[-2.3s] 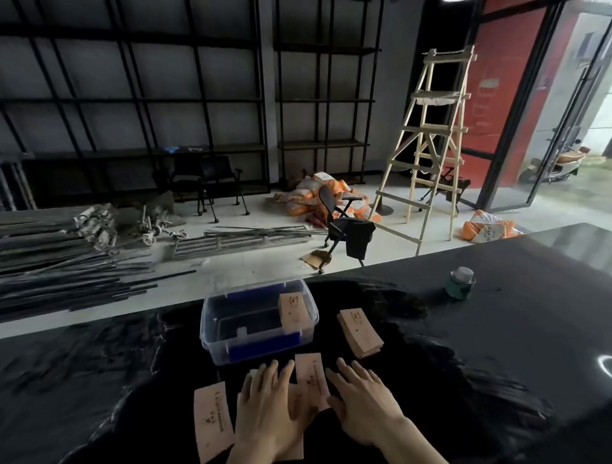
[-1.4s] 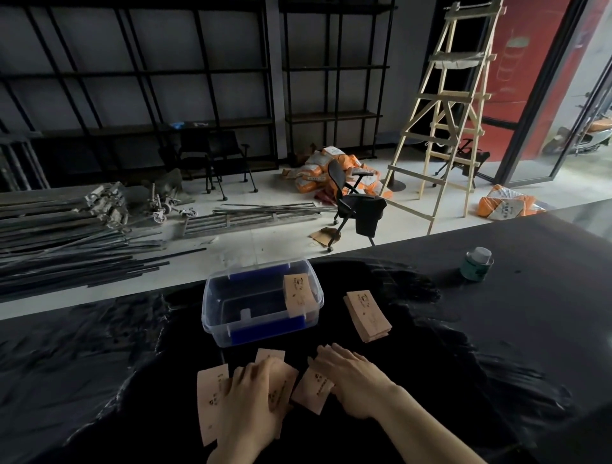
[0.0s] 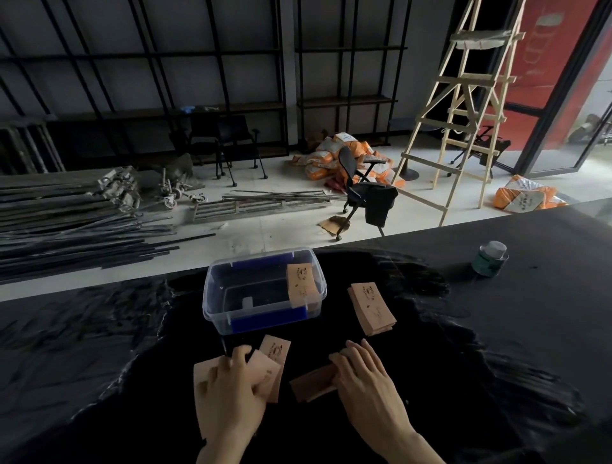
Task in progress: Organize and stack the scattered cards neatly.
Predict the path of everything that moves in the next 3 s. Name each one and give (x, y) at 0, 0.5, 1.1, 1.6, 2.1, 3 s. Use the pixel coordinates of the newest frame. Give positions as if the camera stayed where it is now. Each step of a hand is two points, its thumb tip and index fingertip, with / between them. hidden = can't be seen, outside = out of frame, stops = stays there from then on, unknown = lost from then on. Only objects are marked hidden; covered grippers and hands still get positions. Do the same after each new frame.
tan paper card: (317, 383) (330, 371) (320, 365) (307, 372) (303, 368) (362, 304)
left hand: (267, 374)/(253, 343) (323, 354)/(327, 343) (303, 351)/(315, 338) (238, 366)/(210, 345) (299, 352)/(301, 329) (359, 316)/(349, 307)
right hand: (335, 382)/(331, 358) (331, 389)/(330, 340) (332, 388)/(332, 335) (325, 374)/(324, 351) (314, 383)/(314, 342) (369, 317)/(372, 306)

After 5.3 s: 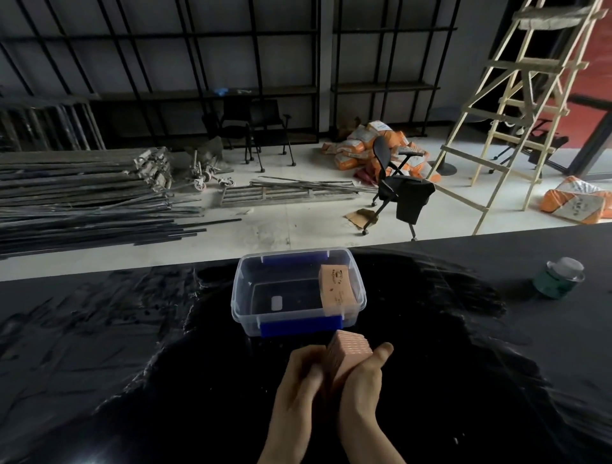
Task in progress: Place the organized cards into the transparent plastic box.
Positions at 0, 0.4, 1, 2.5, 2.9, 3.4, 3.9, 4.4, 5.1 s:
tan paper card: (346, 357) (319, 382) (313, 378) (295, 336) (250, 331) (265, 309) (299, 327) (304, 334) (309, 334)
clear plastic box with blue latches: (298, 292) (298, 292) (298, 292) (298, 292) (298, 291) (302, 328) (292, 332) stops
left hand: (331, 373)/(333, 355) (311, 402)/(316, 355) (276, 354)/(290, 342) (288, 338)/(285, 328) (249, 323)/(243, 316) (263, 300)/(259, 296) (302, 322)/(280, 319) (310, 318)/(283, 317) (308, 322)/(294, 317)

